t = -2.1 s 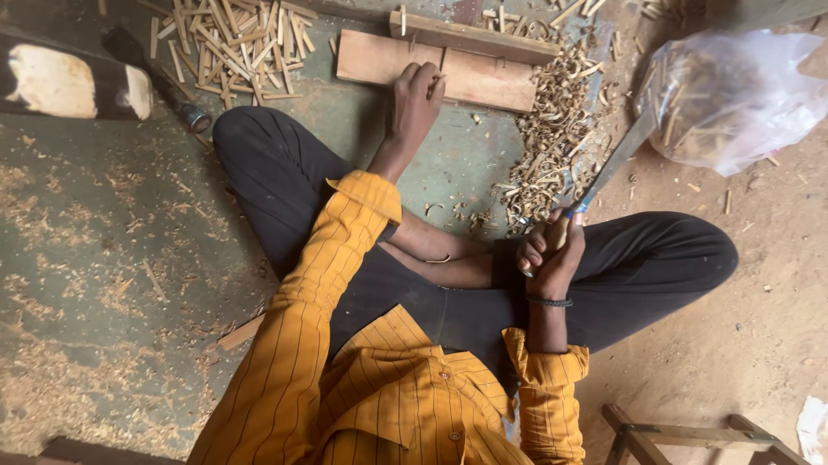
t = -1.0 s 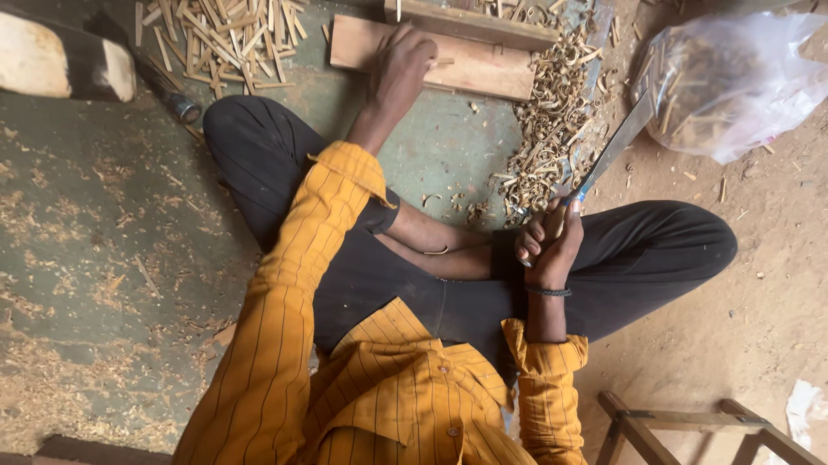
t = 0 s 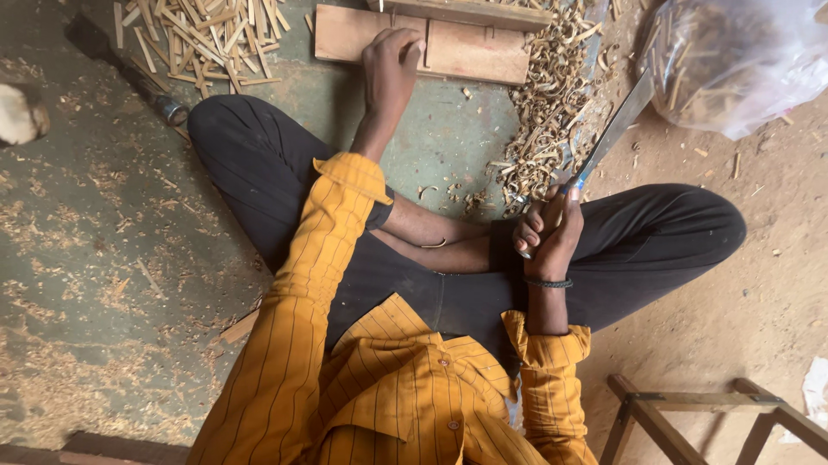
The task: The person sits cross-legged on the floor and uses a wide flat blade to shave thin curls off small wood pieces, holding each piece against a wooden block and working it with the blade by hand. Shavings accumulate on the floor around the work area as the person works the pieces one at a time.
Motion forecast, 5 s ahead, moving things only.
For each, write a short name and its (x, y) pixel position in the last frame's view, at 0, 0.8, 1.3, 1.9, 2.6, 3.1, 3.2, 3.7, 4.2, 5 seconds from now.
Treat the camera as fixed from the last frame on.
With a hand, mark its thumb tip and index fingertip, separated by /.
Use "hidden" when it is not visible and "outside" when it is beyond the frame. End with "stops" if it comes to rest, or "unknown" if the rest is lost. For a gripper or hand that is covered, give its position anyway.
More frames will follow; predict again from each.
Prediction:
wide flat scraper blade with blue collar: (599, 152) (596, 151) (598, 149) (600, 148) (602, 157) (463, 143) (441, 143) (434, 135) (435, 93) (436, 134)
left hand: (420, 46)/(420, 35) (430, 46)/(425, 30) (440, 50)/(436, 21) (432, 73)/(416, 42) (427, 57)/(426, 39) (404, 77)/(408, 48) (413, 94)/(417, 65) (435, 110)/(429, 77) (435, 68)/(434, 34) (430, 114)/(432, 87)
right hand: (581, 192)/(550, 195) (578, 187)/(549, 193) (577, 187)/(550, 193) (579, 186)/(552, 190) (578, 191)/(551, 196) (460, 191)/(471, 165) (445, 187)/(453, 166) (434, 174)/(446, 157) (426, 127)/(430, 133) (437, 165)/(433, 180)

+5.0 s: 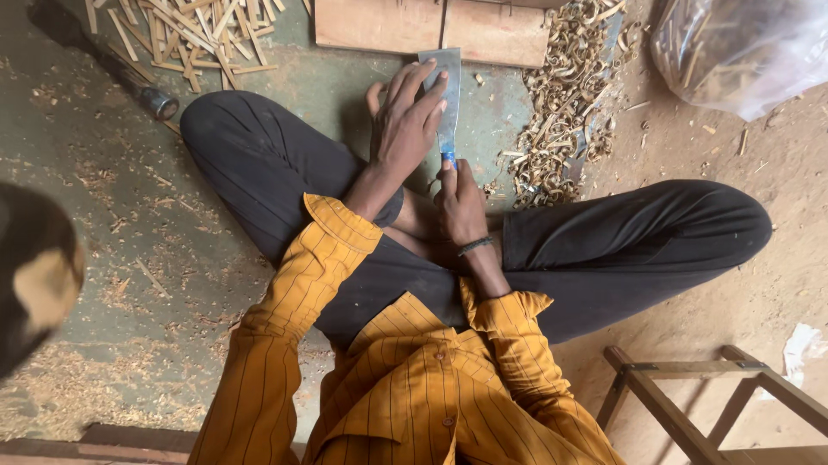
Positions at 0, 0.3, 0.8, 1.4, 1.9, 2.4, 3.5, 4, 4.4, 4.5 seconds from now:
wide flat scraper blade with blue collar: (446, 129) (445, 109) (443, 71) (447, 105) (444, 79) (441, 84) (446, 79) (556, 127) (527, 121) (525, 124)
thin small wood stick: (444, 23) (444, 23) (444, 23) (444, 23) hidden hidden hidden (454, 15) (459, 15) (459, 20)
left hand: (440, 107)/(443, 79) (441, 79)/(445, 51) (443, 60)/(449, 25) (450, 110)/(460, 125) (454, 68)/(457, 95) (445, 83)/(452, 110) (452, 73)/(457, 99) (455, 19)/(446, 14) (459, 24)/(448, 16) (460, 26)/(447, 18)
right hand: (448, 162)/(443, 175) (443, 142)/(439, 162) (438, 94)/(433, 112) (448, 143)/(444, 148) (436, 116)/(447, 109) (442, 125)/(442, 133) (446, 117)/(444, 114) (542, 169)/(516, 182) (517, 163)/(499, 180) (514, 164)/(498, 181)

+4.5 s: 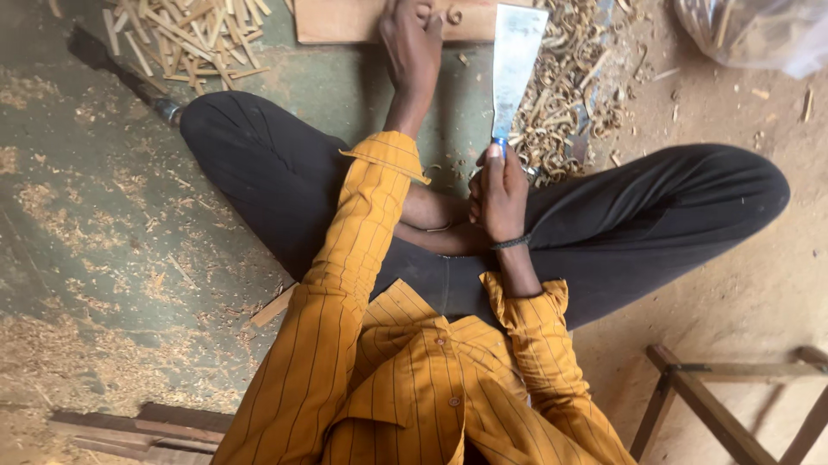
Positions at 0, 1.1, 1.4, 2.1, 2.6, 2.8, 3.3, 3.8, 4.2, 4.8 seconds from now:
wide flat scraper blade with blue collar: (505, 106) (495, 108) (491, 108) (436, 111) (436, 111) (437, 111) (438, 87) (444, 58) (517, 114) (501, 109)
thin small wood stick: (432, 8) outside outside (424, 10) (424, 10) (424, 10) (424, 10) (424, 10) (424, 10) (439, 32)
left hand: (439, 15)/(423, 8) (452, 5)/(436, 5) (441, 6)/(429, 10) (435, 120)/(448, 142) (439, 118)/(448, 143) (441, 118)/(451, 144) (445, 92)/(455, 122) (451, 55)/(460, 85) (436, 47)/(436, 49) (432, 50)/(433, 38)
right hand: (496, 149)/(482, 168) (471, 151)/(471, 153) (468, 153)/(469, 153) (442, 152)/(442, 142) (444, 155)/(448, 142) (443, 154)/(444, 141) (441, 123)/(453, 104) (445, 101)/(445, 93) (506, 158)/(486, 175) (485, 157)/(475, 171)

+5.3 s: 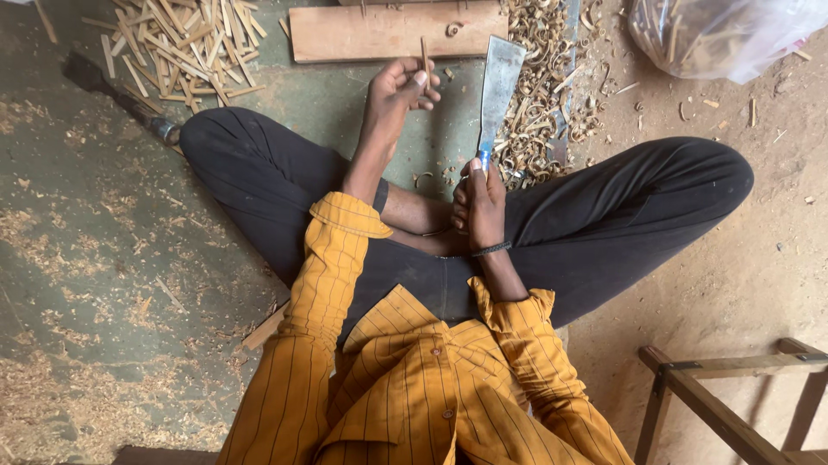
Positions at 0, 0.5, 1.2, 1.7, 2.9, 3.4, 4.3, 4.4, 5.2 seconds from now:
wide flat scraper blade with blue collar: (490, 121) (487, 137) (528, 138) (530, 130) (507, 115) (481, 115) (429, 123) (429, 123) (427, 107)
left hand: (423, 76)/(431, 69) (492, 108)/(501, 100) unknown
right hand: (476, 163)/(467, 177) (462, 183)/(461, 179) (497, 174)/(485, 183) (506, 167)/(489, 172) (484, 154)/(479, 163) (469, 160)/(469, 153) (437, 157)/(433, 167) (436, 159)/(434, 167) (428, 137)/(433, 160)

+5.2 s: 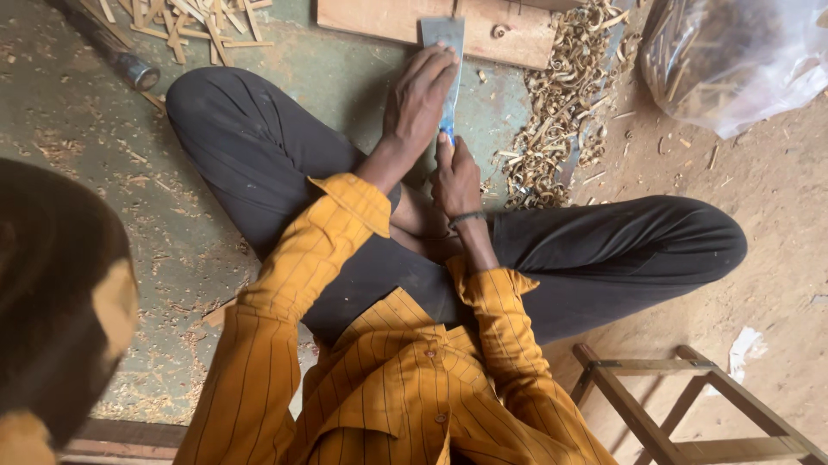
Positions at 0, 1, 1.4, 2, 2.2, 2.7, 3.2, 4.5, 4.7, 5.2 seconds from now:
wide flat scraper blade with blue collar: (446, 101) (446, 118) (442, 84) (494, 144) (508, 146) (497, 142) (469, 138) (483, 135) (477, 135) (445, 120)
left hand: (438, 80)/(452, 63) (425, 102)/(453, 83) (426, 68)/(453, 37) (424, 16)/outside (456, 14)/(445, 3) (457, 12)/(445, 6) (437, 28)/(432, 18) (445, 25)/(438, 24) (441, 16)/(440, 17) (445, 115)/(444, 83)
right hand: (444, 135)/(441, 157) (446, 153)/(436, 174) (441, 115)/(439, 143) (487, 178)/(461, 191) (500, 189)/(471, 201) (489, 183)/(464, 196) (463, 178)/(447, 185) (480, 175)/(463, 191) (475, 174)/(460, 190) (445, 155)/(439, 172)

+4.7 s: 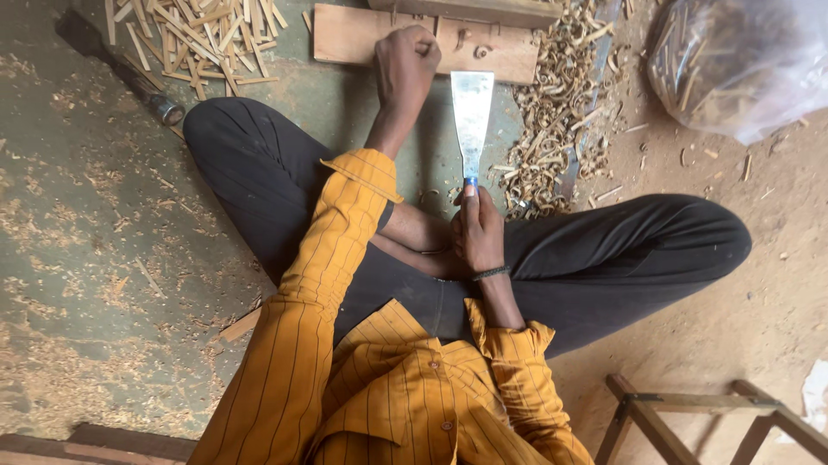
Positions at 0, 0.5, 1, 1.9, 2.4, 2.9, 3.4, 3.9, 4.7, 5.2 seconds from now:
wide flat scraper blade with blue collar: (471, 151) (439, 139) (444, 103) (500, 149) (452, 142) (435, 118) (456, 116) (473, 145) (445, 134) (449, 102)
thin small wood stick: (435, 34) (435, 40) (436, 38) (437, 33) (436, 37) (436, 37) (436, 37) (437, 37) (435, 52) hidden
left hand: (434, 44)/(432, 45) (439, 134)/(436, 104) (446, 102)/(445, 68) (434, 48)/(430, 48) (419, 54)/(422, 47) (437, 113)/(437, 83) (429, 77)/(429, 60) (443, 40)/(435, 38) (438, 112)/(435, 94) (449, 91)/(449, 63)
right hand: (470, 189)/(458, 206) (441, 172)/(438, 190) (439, 139)/(442, 163) (493, 182)/(471, 199) (447, 176)/(441, 187) (432, 148)/(435, 169) (458, 151)/(442, 174) (469, 180)/(454, 200) (442, 167)/(442, 188) (437, 127)/(444, 149)

